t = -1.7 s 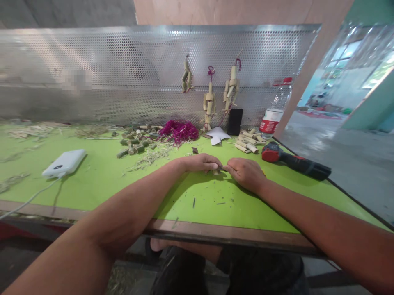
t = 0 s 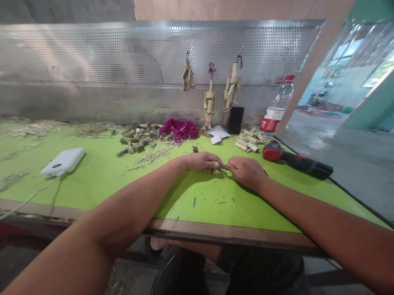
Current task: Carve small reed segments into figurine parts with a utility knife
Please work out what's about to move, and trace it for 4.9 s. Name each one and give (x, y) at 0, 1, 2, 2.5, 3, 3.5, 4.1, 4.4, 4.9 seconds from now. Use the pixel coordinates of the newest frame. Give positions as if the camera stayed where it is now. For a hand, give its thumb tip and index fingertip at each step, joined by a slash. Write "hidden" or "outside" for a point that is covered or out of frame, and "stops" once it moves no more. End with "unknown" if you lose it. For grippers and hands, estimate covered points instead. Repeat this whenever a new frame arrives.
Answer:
black and yellow utility knife: (226, 167) (225, 168) (224, 168) (224, 173) (225, 169) (223, 176) (225, 169) (224, 172) (226, 168)
right hand: (226, 165)/(232, 170) (225, 165)/(231, 171) (223, 165)/(231, 171) (222, 171)/(230, 175) (224, 166)/(230, 172) (222, 173)/(229, 177) (223, 168)/(229, 173) (221, 171)/(229, 175) (224, 166)/(231, 170)

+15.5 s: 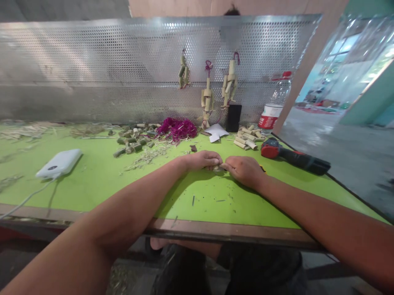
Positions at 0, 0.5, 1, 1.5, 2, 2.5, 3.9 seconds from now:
black and yellow utility knife: (223, 166) (225, 165) (223, 167) (220, 176) (224, 164) (220, 176) (225, 165)

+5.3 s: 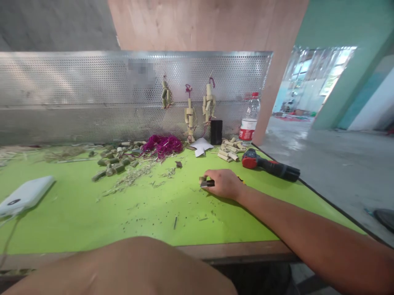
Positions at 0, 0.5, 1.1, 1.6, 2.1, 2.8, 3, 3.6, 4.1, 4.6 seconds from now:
black and yellow utility knife: (209, 184) (209, 185) (209, 186) (209, 186) (210, 192) (207, 180) stops
right hand: (204, 186)/(205, 179) (203, 187)/(204, 181) (205, 189)/(204, 181) (203, 190)/(206, 184) (208, 191)/(208, 183) (205, 180)/(212, 181) (205, 178)/(212, 181) (205, 180)/(211, 183) (206, 176)/(214, 180) (205, 182)/(212, 183)

